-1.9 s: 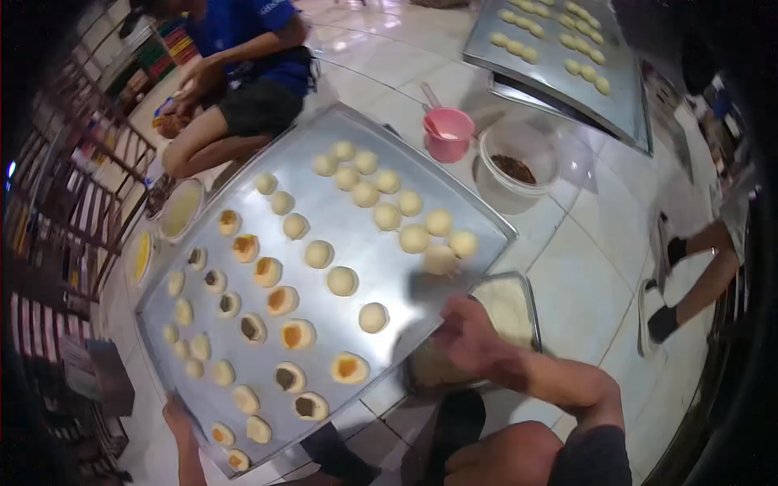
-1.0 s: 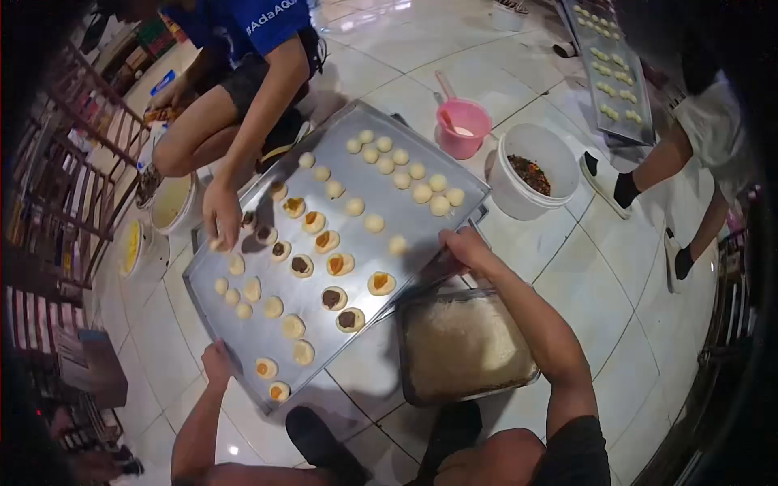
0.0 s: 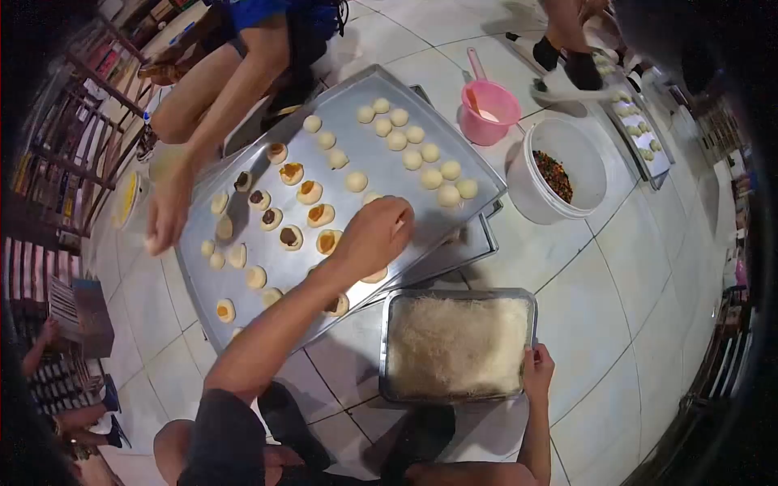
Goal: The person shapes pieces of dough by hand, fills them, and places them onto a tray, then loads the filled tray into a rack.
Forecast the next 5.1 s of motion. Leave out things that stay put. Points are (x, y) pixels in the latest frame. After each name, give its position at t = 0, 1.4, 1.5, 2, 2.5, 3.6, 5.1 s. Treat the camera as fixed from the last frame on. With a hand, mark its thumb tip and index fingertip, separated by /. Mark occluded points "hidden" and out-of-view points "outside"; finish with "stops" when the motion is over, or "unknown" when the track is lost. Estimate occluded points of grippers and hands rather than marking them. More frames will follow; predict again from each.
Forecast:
small metal pan of pale crumbs: (458, 345) (311, 383) stops
dough piece with orange filling: (237, 333) (237, 333) (214, 379) (184, 374) (191, 371) (178, 373) (189, 398)
left hand: (409, 226)/(405, 221) (185, 367)/(187, 362) (185, 367)/(186, 361) (200, 371)/(203, 358) (212, 375)/(206, 356) (197, 377)/(188, 354) (200, 391)/(200, 358)
right hand: (534, 347)/(532, 349) (246, 369)/(245, 363) (246, 368)/(244, 361) (212, 368)/(206, 360) (219, 361)/(216, 350) (214, 379)/(194, 369) (207, 396)/(196, 385)

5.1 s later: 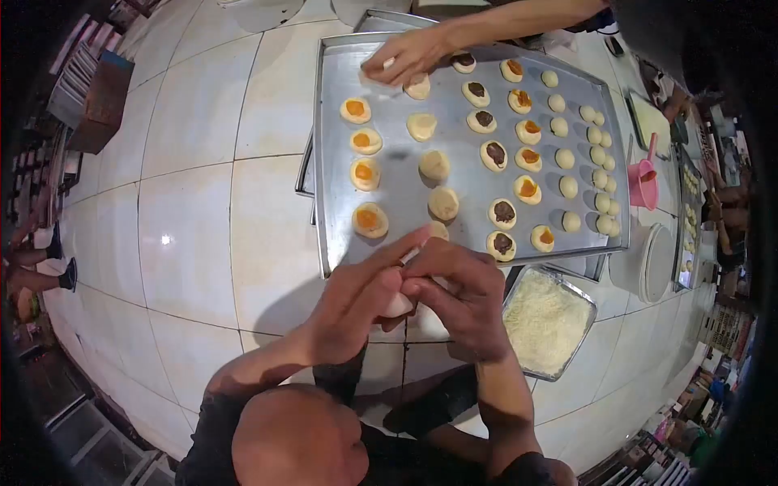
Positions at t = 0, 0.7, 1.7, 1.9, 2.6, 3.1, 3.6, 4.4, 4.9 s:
dough piece with orange filling: (396, 301) (375, 294) (363, 286) (368, 288) (378, 318) (392, 257) (395, 254) (382, 264) (387, 249)
left hand: (394, 289)/(421, 232) (385, 311)/(414, 222) (362, 277)/(395, 211) (367, 280)/(401, 211) (394, 304)/(424, 228) (377, 254)/(387, 209) (385, 265)/(388, 218) (359, 251)/(380, 241) (340, 258)/(361, 253)
right hand: (402, 302)/(397, 276) (395, 318)/(402, 284) (396, 309)/(395, 287) (394, 307)/(392, 292) (399, 320)/(398, 305) (396, 281)/(394, 256) (405, 266)/(404, 243) (394, 267)/(391, 249) (389, 266)/(391, 238)

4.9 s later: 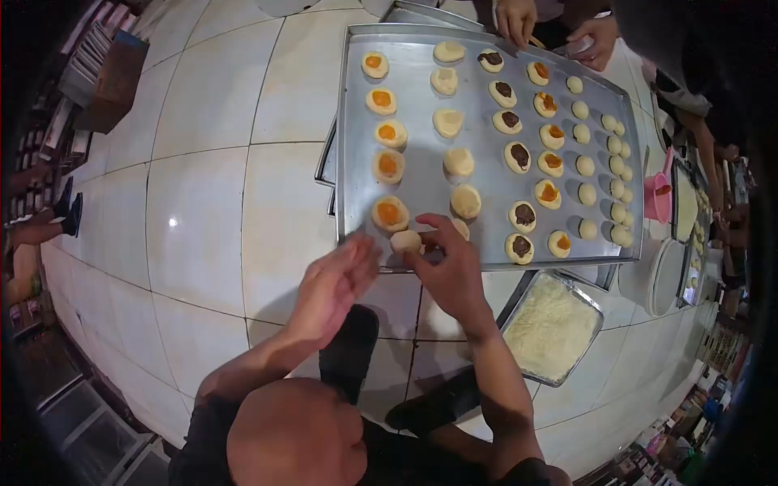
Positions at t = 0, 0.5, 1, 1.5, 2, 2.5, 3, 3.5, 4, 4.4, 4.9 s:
dough piece with orange filling: (406, 242) (391, 248) stops
dough piece with orange filling: (390, 214) (390, 214) (372, 218) (386, 211) (380, 246) (382, 264) (395, 288) (402, 240) (396, 238) (398, 238) (400, 221)
left hand: (359, 248)/(380, 244) (366, 206)/(376, 192) (342, 217)/(349, 199) (357, 224)/(366, 198) (383, 261)/(383, 204) (391, 259)/(400, 212) (408, 265)/(436, 219) (398, 260)/(406, 216) (382, 241)/(394, 211) (380, 234)/(398, 216) (352, 226)/(394, 226)
right hand: (408, 259)/(412, 231) (404, 241)/(409, 223) (398, 224)/(394, 210) (432, 222)/(437, 203) (402, 284)/(402, 260) (400, 285)/(396, 261) (411, 295)/(400, 282) (417, 263)/(415, 242) (416, 255)/(409, 234) (412, 263)/(411, 244) (403, 239)/(411, 213)

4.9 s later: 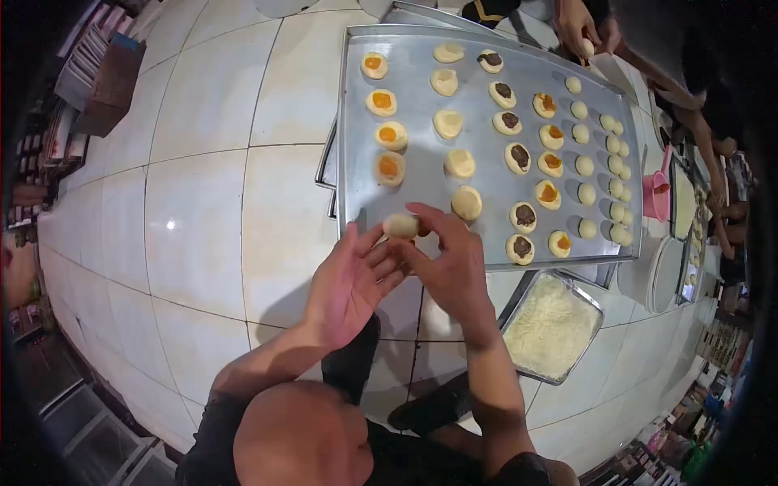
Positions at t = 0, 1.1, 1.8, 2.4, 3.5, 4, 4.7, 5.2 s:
dough piece with orange filling: (401, 226) (391, 211) stops
dough piece with orange filling: (389, 168) (377, 186) (391, 215) (395, 247) (394, 241) (393, 232) (393, 179) (389, 172)
left hand: (354, 231)/(395, 231) (357, 211)/(371, 192) (373, 230)/(377, 198) (406, 262)/(417, 227) (389, 254)/(397, 204) (378, 238)/(388, 203) (312, 192)/(344, 174) (386, 196)/(393, 173)
right hand: (404, 243)/(411, 217) (397, 189)/(396, 179) (404, 240)/(413, 220) (411, 250)/(413, 228) (408, 260)/(404, 241) (410, 259)/(404, 238) (394, 191)/(401, 167) (394, 138)/(394, 123)

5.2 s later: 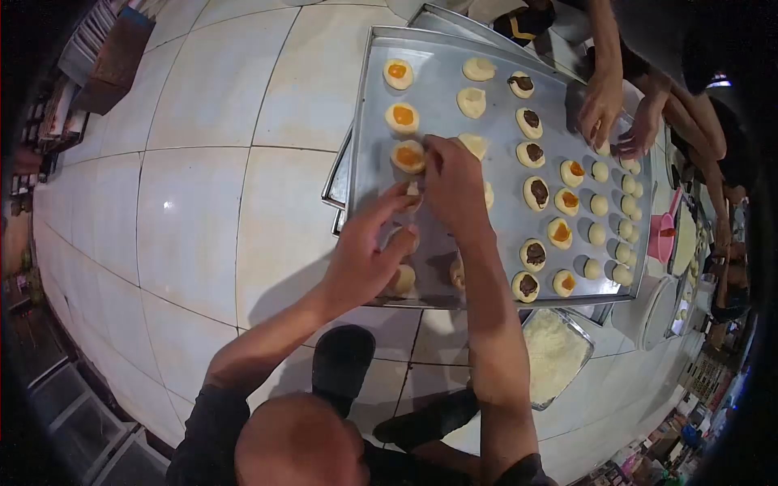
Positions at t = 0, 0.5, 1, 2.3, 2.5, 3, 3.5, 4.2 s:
dough piece with orange filling: (408, 157) (419, 207) (436, 226) (453, 326) (439, 336) (443, 285) (430, 272) (416, 181)
left hand: (409, 231)/(419, 204) (398, 225)/(410, 197) (378, 235)/(386, 205) (447, 315)/(465, 258) (445, 327)/(467, 278) (432, 304)/(443, 246) (414, 282)/(431, 243) (346, 200)/(400, 201)
right hand: (421, 162)/(423, 143) (445, 211)/(439, 197) (491, 245)/(488, 221) (452, 326)/(449, 312) (454, 322)/(450, 311) (457, 304)/(463, 290) (447, 304)/(449, 286) (410, 196)/(420, 163)

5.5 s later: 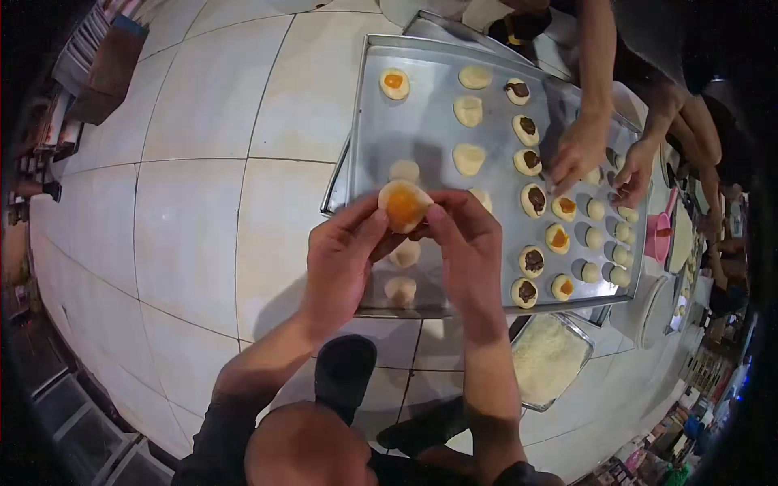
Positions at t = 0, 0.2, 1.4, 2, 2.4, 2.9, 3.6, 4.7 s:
dough piece with orange filling: (404, 205) (429, 219) (455, 335) (437, 352) (449, 304) (442, 297) (430, 293) (393, 122)
left hand: (380, 213)/(395, 193) (377, 224)/(392, 201) (457, 326)/(473, 286) (458, 296)/(478, 267) (442, 320)/(456, 267) (431, 312)/(435, 262) (405, 276)/(431, 254) (399, 158)/(411, 138)
right hand: (430, 210)/(424, 200) (477, 228)/(473, 216) (455, 352)/(462, 334) (441, 352)/(442, 336) (449, 325)/(461, 304) (445, 324)/(460, 301) (438, 291)/(441, 267) (412, 79)/(412, 71)

